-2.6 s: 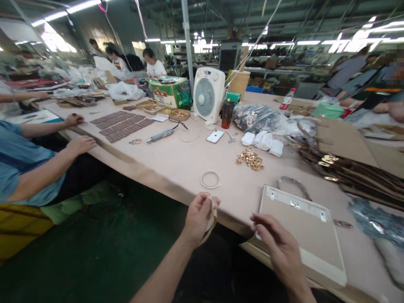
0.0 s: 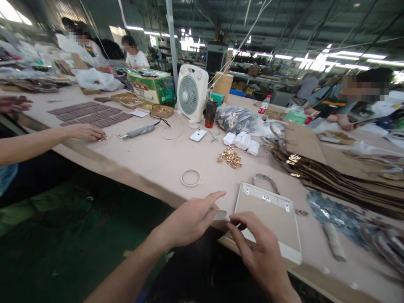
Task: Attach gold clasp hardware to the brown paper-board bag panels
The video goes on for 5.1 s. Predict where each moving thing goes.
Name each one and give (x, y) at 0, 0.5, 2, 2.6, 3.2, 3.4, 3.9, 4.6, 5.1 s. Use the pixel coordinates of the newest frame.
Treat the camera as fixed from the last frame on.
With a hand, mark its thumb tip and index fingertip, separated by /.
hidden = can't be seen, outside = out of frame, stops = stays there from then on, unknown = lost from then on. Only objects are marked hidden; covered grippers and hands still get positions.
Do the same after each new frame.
long beige and white tape strip: (220, 215) hidden (214, 229) (215, 225) (215, 225) (216, 225) (202, 231) (198, 234) (197, 234)
left hand: (216, 212)/(230, 193) (225, 225)/(238, 205) (232, 202)/(229, 205) (234, 202)/(231, 206) (234, 200)/(231, 204) (232, 201)/(231, 202) (226, 206)/(227, 188) (224, 213)/(226, 187) (222, 212)/(227, 198)
right hand: (230, 227)/(225, 221) (229, 224)/(223, 221) (306, 209)/(302, 211) (294, 201)/(293, 205) (289, 205)/(288, 199) (288, 203)/(287, 195) (289, 199)/(287, 197) (224, 207)/(219, 202) (225, 208)/(220, 208)

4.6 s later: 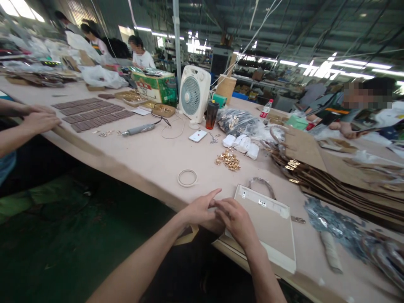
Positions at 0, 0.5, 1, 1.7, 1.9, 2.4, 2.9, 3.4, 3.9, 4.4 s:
long beige and white tape strip: (189, 236) (188, 235) (190, 235) (175, 241) (192, 228) (200, 224) (199, 224) (199, 223) (199, 222) (195, 224)
left hand: (217, 216)/(222, 190) (216, 215)/(222, 200) (219, 213)/(221, 216) (217, 210)/(218, 215) (220, 209)/(219, 216) (223, 203)/(222, 210) (223, 203)/(221, 209) (222, 202)/(221, 208) (222, 200)/(223, 201) (221, 200)/(222, 195)
right hand: (218, 210)/(213, 204) (219, 210)/(214, 210) (221, 211)/(218, 212) (222, 212)/(220, 214) (224, 212)/(221, 213) (272, 204)/(268, 203) (267, 198)/(264, 201) (263, 199)/(261, 198) (264, 195)/(261, 192) (268, 197)/(264, 192)

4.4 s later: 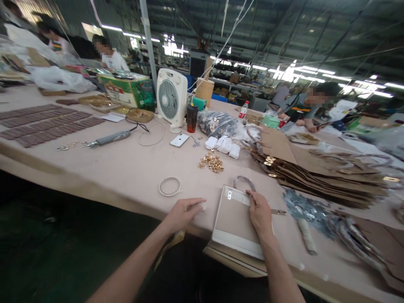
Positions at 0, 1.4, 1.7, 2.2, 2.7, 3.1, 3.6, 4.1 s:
long beige and white tape strip: (177, 239) (167, 244) (165, 245) (165, 244) (166, 244) (168, 241) (177, 240) (176, 240)
left hand: (203, 208)/(205, 201) (192, 220)/(201, 194) (190, 220)/(202, 195) (195, 216)/(198, 215) (196, 214)/(197, 218) (197, 210)/(196, 213) (201, 207)/(198, 212) (200, 207)/(198, 211)
right hand: (249, 196)/(245, 191) (197, 215)/(193, 211) (197, 215)/(193, 213) (199, 214)/(196, 216) (200, 214)/(198, 218) (201, 217)/(198, 220) (236, 196)/(234, 196) (227, 195)/(226, 197)

